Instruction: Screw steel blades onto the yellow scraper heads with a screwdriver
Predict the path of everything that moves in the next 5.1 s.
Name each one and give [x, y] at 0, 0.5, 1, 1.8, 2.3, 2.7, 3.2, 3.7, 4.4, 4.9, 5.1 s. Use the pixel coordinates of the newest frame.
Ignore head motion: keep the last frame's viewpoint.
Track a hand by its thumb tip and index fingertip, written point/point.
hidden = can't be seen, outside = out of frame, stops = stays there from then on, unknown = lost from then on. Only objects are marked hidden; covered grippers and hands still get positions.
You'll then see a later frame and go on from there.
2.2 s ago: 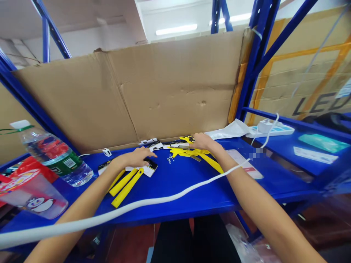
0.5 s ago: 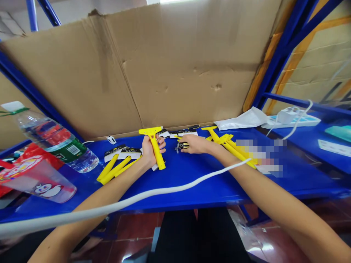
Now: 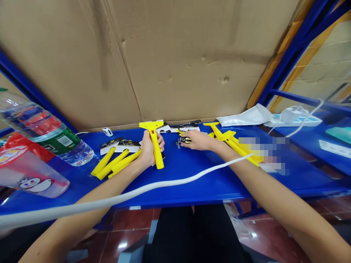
yellow scraper: [156, 143] [157, 145] [168, 150] [169, 155] [168, 158] [170, 160] [168, 157] [168, 160] [169, 161] [170, 163] [169, 163]
black and yellow screwdriver: [186, 140] [190, 133] [199, 122] [191, 128] [190, 133] [191, 135] [193, 123] [191, 123] [208, 104] [192, 125] [190, 127]
steel blade: hidden hidden hidden hidden hidden hidden hidden hidden [197, 107] [181, 132] [181, 134]
left hand: [153, 129]/[156, 135] [156, 129]/[158, 132] [176, 137]/[169, 137] [180, 142]/[180, 137] [184, 143]/[183, 140] [185, 144]/[186, 142] [179, 139]/[180, 140] [182, 141]/[182, 145] [183, 142]/[182, 144] [186, 147]/[188, 148] [186, 147]/[187, 147]
right hand: [181, 144]/[183, 144] [185, 138]/[187, 135] [189, 124]/[196, 127] [177, 136]/[182, 136] [182, 141]/[189, 142] [181, 145]/[188, 146] [188, 128]/[189, 127] [186, 130]/[189, 128] [195, 103]/[200, 107] [177, 130]/[180, 130] [176, 132]/[179, 132]

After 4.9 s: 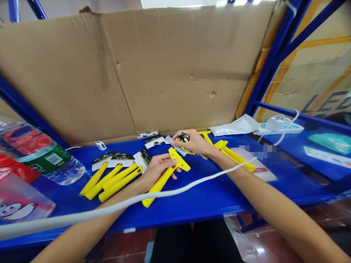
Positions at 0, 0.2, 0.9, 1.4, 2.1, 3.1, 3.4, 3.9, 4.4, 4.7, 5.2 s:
yellow scraper: [163, 178] [163, 178] [164, 178] [163, 178] [164, 176] [162, 173] [162, 173] [162, 170] [162, 167] [163, 165] [155, 159]
steel blade: [174, 145] [174, 147] [174, 148] [177, 152] [178, 150] [175, 149] [176, 148] [174, 146] [172, 143] [172, 142] [161, 136]
left hand: [179, 161]/[181, 161] [179, 160]/[181, 159] [180, 161]/[181, 162] [178, 157]/[180, 158] [179, 158]/[180, 158] [174, 155]/[176, 152] [174, 154]/[176, 150] [173, 152]/[175, 148] [172, 150]/[173, 145] [174, 149]/[175, 154] [160, 143]/[163, 148]
right hand: [170, 143]/[173, 143] [169, 146]/[172, 145] [169, 146]/[172, 145] [169, 149]/[176, 150] [172, 147]/[177, 147] [171, 151]/[177, 150] [170, 149]/[177, 148] [169, 147]/[174, 146] [169, 146]/[169, 143] [170, 145]/[171, 142] [181, 145]/[179, 146]

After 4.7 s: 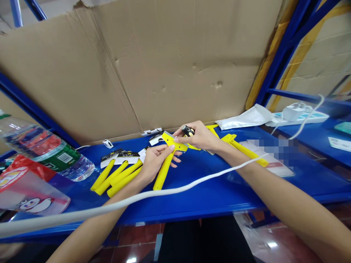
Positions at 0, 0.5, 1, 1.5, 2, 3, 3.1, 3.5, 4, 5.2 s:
yellow scraper: [167, 162] [159, 155] [161, 161] [160, 163] [160, 163] [165, 167] [166, 167] [163, 165] [160, 163] [161, 169]
black and yellow screwdriver: [188, 131] [188, 139] [188, 148] hidden hidden hidden hidden hidden hidden hidden
steel blade: [175, 138] [164, 133] [167, 139] [167, 140] [165, 139] [172, 143] [173, 143] [169, 142] [166, 140] [173, 146]
left hand: [177, 146]/[179, 150] [163, 139]/[166, 144] [167, 143]/[171, 150] [169, 144]/[170, 154] [169, 146]/[171, 154] [175, 148]/[177, 156] [176, 149]/[178, 156] [170, 147]/[170, 155] [167, 145]/[168, 154] [172, 150]/[171, 158]
right hand: [173, 141]/[174, 138] [186, 141]/[184, 142] [184, 153]/[183, 152] [182, 140]/[179, 141] [174, 148]/[173, 149] [173, 149]/[177, 147] [175, 150]/[179, 146] [184, 143]/[180, 142] [180, 155]/[179, 153] [184, 163]/[183, 162]

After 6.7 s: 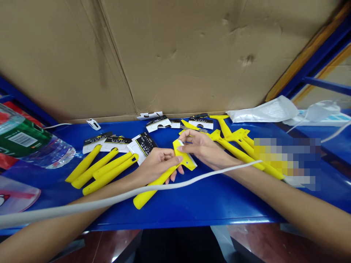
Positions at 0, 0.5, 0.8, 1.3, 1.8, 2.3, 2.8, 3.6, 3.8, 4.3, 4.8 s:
yellow scraper: [163, 175] [164, 174] [164, 170] [176, 153] [154, 153] [153, 151] [153, 152] [157, 160] stops
steel blade: [189, 156] [189, 152] [188, 147] [184, 139] [180, 130] [176, 121] [173, 120] [174, 126] [173, 127] stops
left hand: [187, 156]/[183, 171] [186, 155]/[182, 168] [184, 150]/[177, 153] [171, 164]/[190, 154] [169, 135]/[165, 124] [167, 136]/[163, 127] [164, 137]/[159, 129] [170, 142]/[166, 136] [170, 142]/[168, 137] [172, 142]/[170, 138] [171, 142]/[169, 139]
right hand: [177, 149]/[181, 141] [177, 145]/[179, 137] [178, 142]/[182, 150] [180, 137]/[184, 146] [191, 131]/[189, 132] [186, 141]/[184, 144] [203, 123]/[199, 122] [185, 138]/[183, 140] [182, 138]/[183, 140] [180, 140]/[185, 136] [179, 140]/[183, 140]

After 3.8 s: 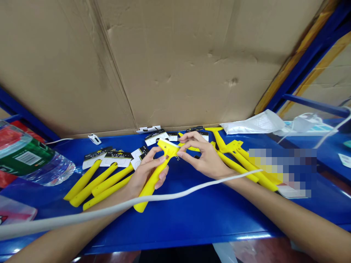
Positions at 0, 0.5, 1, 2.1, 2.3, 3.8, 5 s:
yellow scraper: [156, 175] [157, 176] [156, 177] [153, 170] [152, 171] [160, 180] [161, 182]
left hand: [167, 157]/[165, 152] [169, 157]/[167, 152] [168, 156]/[167, 153] [165, 150]/[160, 148] [163, 149]/[160, 147] [175, 160]/[172, 157] [176, 163]/[174, 160]

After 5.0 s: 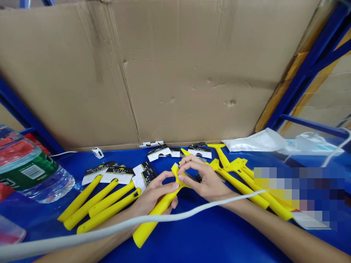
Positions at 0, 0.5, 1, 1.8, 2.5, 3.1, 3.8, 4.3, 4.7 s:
yellow scraper: [164, 202] [164, 203] [165, 203] [165, 201] [156, 188] [155, 185] [155, 186] [153, 183] [153, 182]
black and yellow screwdriver: hidden hidden hidden hidden [210, 178] [208, 153] [206, 158] [203, 159] [203, 160]
left hand: [180, 181]/[177, 177] [179, 183]/[177, 178] [180, 183]/[176, 179] [180, 181]/[175, 177] [168, 168]/[165, 163] [168, 166]/[163, 161] [169, 167]/[163, 163] [166, 165]/[160, 160] [165, 165]/[159, 160]
right hand: [179, 176]/[179, 176] [177, 175]/[181, 176] [179, 180]/[183, 171] [178, 175]/[182, 169] [197, 181]/[203, 177] [208, 157]/[219, 144] [201, 162]/[219, 150] [198, 163]/[211, 151] [198, 161]/[206, 155]

